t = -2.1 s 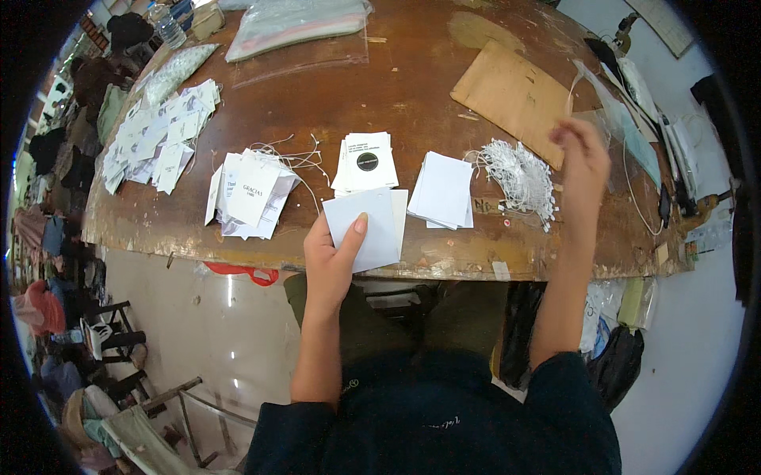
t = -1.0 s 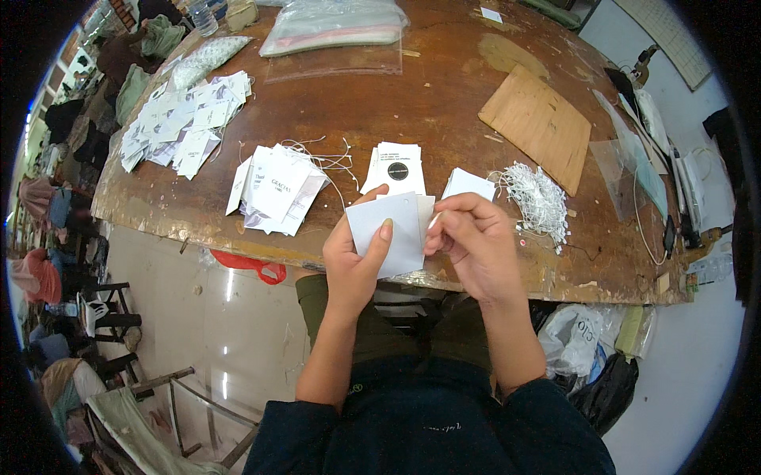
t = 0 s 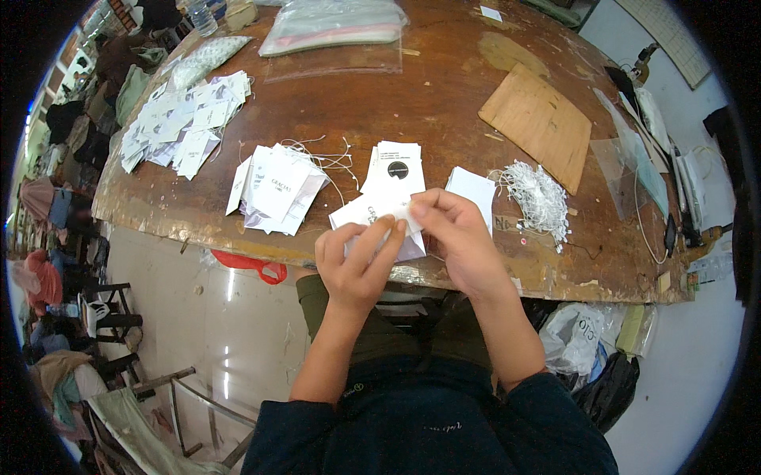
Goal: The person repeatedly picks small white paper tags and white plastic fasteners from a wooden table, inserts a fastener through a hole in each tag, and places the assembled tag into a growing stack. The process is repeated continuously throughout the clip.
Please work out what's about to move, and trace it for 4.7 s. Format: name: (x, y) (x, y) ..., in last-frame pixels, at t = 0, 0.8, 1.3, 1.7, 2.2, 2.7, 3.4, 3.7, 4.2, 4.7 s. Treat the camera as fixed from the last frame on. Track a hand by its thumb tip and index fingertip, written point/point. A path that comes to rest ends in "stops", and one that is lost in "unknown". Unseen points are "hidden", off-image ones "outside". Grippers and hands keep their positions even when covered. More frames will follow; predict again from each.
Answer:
pair of white paper tags: (378, 226) (283, 190) stops
white tag with black circle: (398, 169) (398, 167) (399, 157) (390, 222) (387, 225) (385, 224) (391, 229) (399, 227) (397, 232) (382, 223)
plain-backed white tag: (471, 190) (471, 190) (471, 190) (471, 190) (467, 201) (470, 197) (426, 217) (431, 235) (428, 244) (354, 212)
left hand: (387, 244)/(398, 229) (359, 212)/(346, 197) (358, 205)/(358, 188) (379, 214)/(393, 203) (383, 220)/(392, 212) (378, 220)/(384, 201) (391, 217)/(390, 210) (400, 216)/(386, 193) (385, 215)/(393, 205) (349, 206)/(353, 199)
right hand: (411, 203)/(408, 210) (405, 200)/(409, 156) (402, 186)/(411, 141) (409, 262)/(408, 193) (465, 239)/(474, 191) (469, 230)/(477, 188) (422, 247)/(437, 170) (416, 212)/(413, 203) (418, 213)/(414, 214) (428, 200)/(428, 199)

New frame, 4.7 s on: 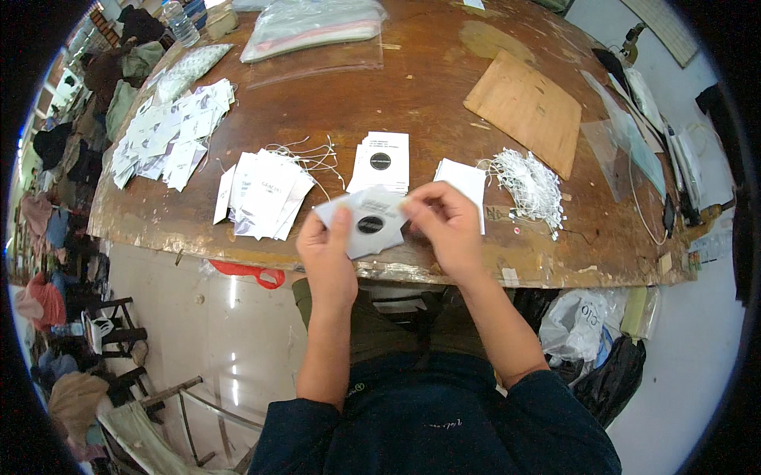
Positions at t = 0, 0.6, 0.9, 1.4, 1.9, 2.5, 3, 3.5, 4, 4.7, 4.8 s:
white tag with black circle: (369, 222) hidden hidden hidden (428, 214) (430, 225) (451, 296) (412, 217) (404, 209) hidden hidden
plain-backed white tag: (335, 214) (383, 225) (389, 228) (397, 230) (392, 230) (392, 241) (418, 292) (375, 236) stops
white string fastener: hidden hidden hidden hidden (535, 175) (529, 147) (418, 250) (468, 209) (433, 199) (389, 208) (390, 206)
left hand: (335, 207)/(339, 200) (368, 204)/(360, 200) (383, 207)/(378, 199) (397, 211)/(397, 206) (394, 213)/(394, 207) (399, 229)/(401, 219) (420, 286)/(421, 271) (371, 218)/(365, 199) (363, 213)/(357, 202) (367, 221)/(360, 210) (370, 225)/(363, 213)
right hand: (414, 195)/(414, 194) (415, 196)/(411, 199) (414, 201)/(413, 204) (426, 202)/(423, 206) (536, 178)/(537, 182) (522, 172)/(510, 172) (429, 239)/(442, 246) (443, 210)/(465, 222) (440, 205)/(433, 200) (394, 215)/(395, 211) (395, 213)/(395, 209)

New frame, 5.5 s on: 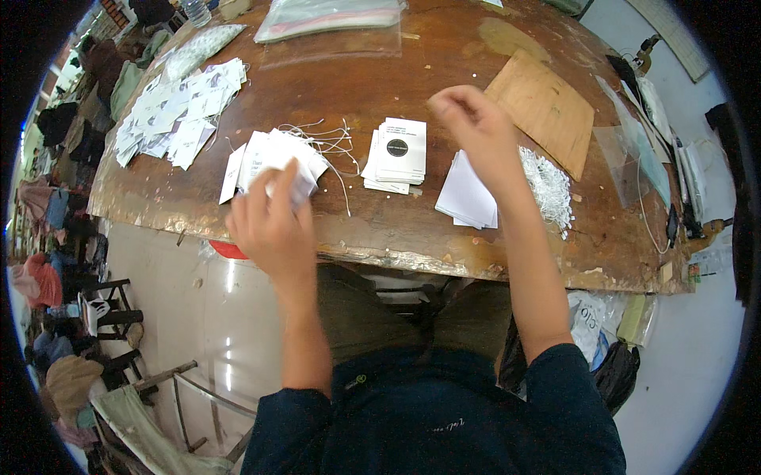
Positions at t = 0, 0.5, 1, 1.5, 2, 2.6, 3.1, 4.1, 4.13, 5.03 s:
white tag with black circle: (398, 147) (396, 146) (377, 198) (379, 198) (383, 205) (396, 196) (372, 181) (446, 182) (446, 182) (427, 183)
plain-backed white tag: (466, 192) (466, 192) (466, 192) (480, 180) (460, 185) (436, 198) (440, 201) (416, 213) (416, 213) (399, 204)
left hand: (313, 189)/(298, 168) (362, 193)/(349, 174) (360, 190)/(369, 176) (362, 192)/(370, 179) (369, 196)/(375, 186) (384, 186)/(393, 181) (353, 179)/(366, 168) (406, 203)/(412, 193) (407, 204)/(412, 193) (389, 194)/(393, 188)
right hand: (433, 116)/(437, 108) (404, 170)/(412, 130) (464, 206)/(473, 151) (475, 217)/(480, 175) (455, 223)/(465, 153) (431, 219)/(449, 141) (455, 176)/(452, 166) (435, 185)/(435, 175) (435, 186)/(435, 176) (552, 169)/(556, 171)

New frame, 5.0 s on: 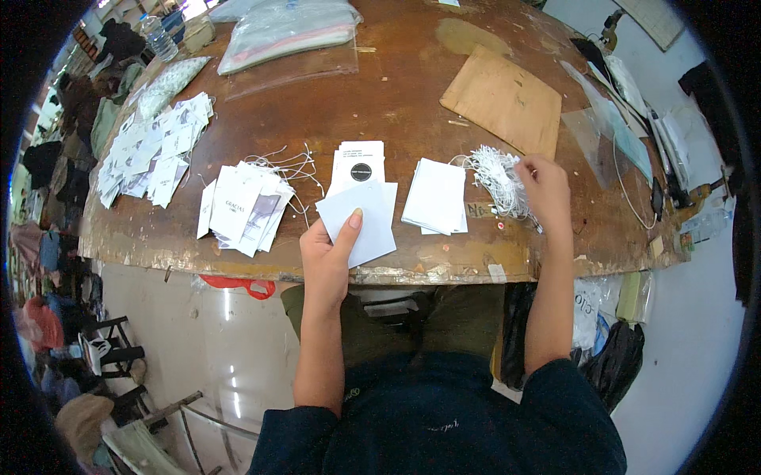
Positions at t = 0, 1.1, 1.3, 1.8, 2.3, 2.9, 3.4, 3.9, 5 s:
white tag with black circle: (390, 197) (435, 237) (442, 267) (399, 203) hidden hidden hidden hidden hidden
plain-backed white tag: (359, 223) (390, 253) (401, 272) (365, 228) (361, 231) (349, 234) (249, 199) (249, 208) (249, 208)
white tag with black circle: (360, 170) (360, 170) (360, 170) (360, 170) (360, 170) (360, 170) (361, 172) (358, 163) (355, 228)
plain-backed white tag: (435, 195) (435, 195) (435, 195) (435, 195) (435, 195) (435, 195) (435, 195) (435, 195) (411, 202)
white string fastener: (518, 165) (418, 202) (396, 227) (410, 197) (391, 196) (383, 202) hidden hidden hidden
left hand: (353, 213)/(358, 205) (389, 244)/(396, 219) (388, 262)/(395, 249) (362, 221)/(364, 208) (360, 222)/(360, 211) (366, 247)/(375, 232) (289, 208)/(272, 189) (315, 212)/(305, 194) (343, 213)/(351, 200)
right hand: (520, 163)/(525, 164) (430, 198)/(428, 193) (418, 227)/(418, 222) (420, 196)/(422, 191) (395, 202)/(398, 200) (381, 209)/(384, 216) (369, 193)/(372, 150) (368, 193)/(367, 145) (420, 242)/(420, 162)

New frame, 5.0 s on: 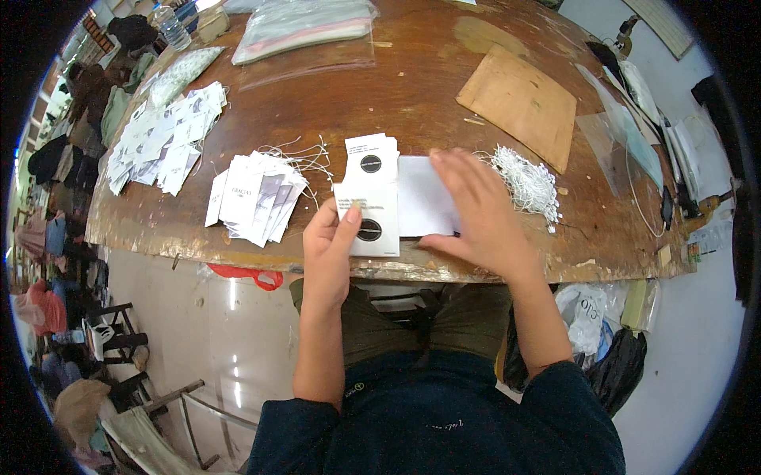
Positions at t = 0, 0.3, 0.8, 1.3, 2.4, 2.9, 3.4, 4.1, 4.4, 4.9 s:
white tag with black circle: (369, 222) (361, 219) (386, 208) (414, 195) (415, 207) (410, 211) (413, 216) (462, 216) (452, 213) hidden
plain-backed white tag: (428, 197) (409, 204) (376, 232) (380, 229) (380, 228) (376, 229) (378, 232) (431, 223) (417, 225) (392, 226)
white string fastener: hidden hidden hidden hidden (536, 166) (543, 143) (563, 136) (515, 179) (562, 192) (423, 190)
left hand: (357, 206)/(365, 194) (339, 203)/(351, 189) (365, 211)/(380, 198) (378, 211)/(387, 202) (374, 213)/(379, 206) (373, 218)/(376, 209) (378, 221)/(382, 209) (424, 202)/(432, 192) (414, 205)/(420, 188) (392, 214)/(393, 205)
right hand: (433, 239)/(436, 159) (414, 245)/(419, 159) (390, 263)/(383, 187) (416, 195)/(414, 181) (537, 171)/(541, 171) (553, 150)/(550, 151) (564, 135)/(558, 135) (518, 179)/(518, 181) (571, 180)/(570, 193) (427, 196)/(431, 191)

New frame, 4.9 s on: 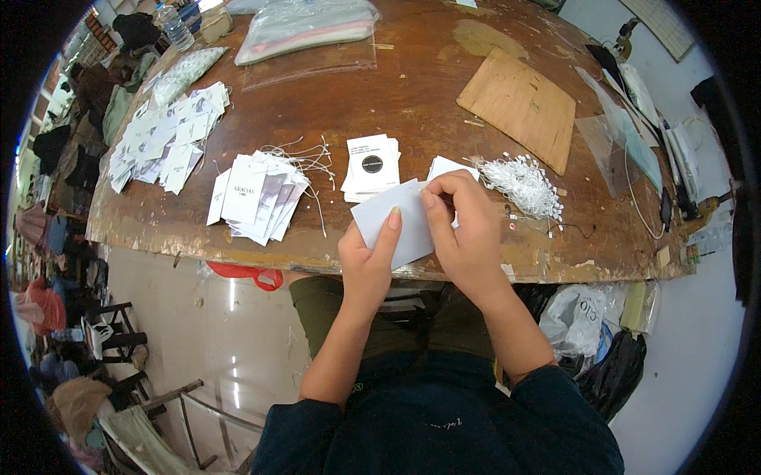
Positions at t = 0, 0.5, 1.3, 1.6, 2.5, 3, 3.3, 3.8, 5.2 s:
plain-backed white tag: (394, 224) (370, 225) (251, 193) (237, 196) stops
white tag with black circle: (372, 164) (372, 164) (373, 163) (375, 147) (368, 218) (368, 210) (383, 206) hidden hidden
plain-backed white tag: (452, 171) (452, 171) (452, 171) (452, 171) (449, 190) (450, 188) (439, 211) (402, 220) (397, 229)
left hand: (393, 213)/(394, 205) (389, 234)/(398, 216) (303, 203)/(292, 184) (312, 197)/(303, 178) (356, 212)/(371, 203) (355, 200)/(368, 188) (362, 195)/(385, 185) (396, 210)/(403, 201) (403, 218)/(404, 205)
right hand: (428, 195)/(432, 191) (408, 198)/(404, 206) (378, 190)/(378, 148) (381, 180)/(380, 134) (444, 215)/(453, 181) (452, 213)/(464, 174) (438, 253)/(454, 192) (435, 198)/(435, 178) (563, 173)/(559, 177)

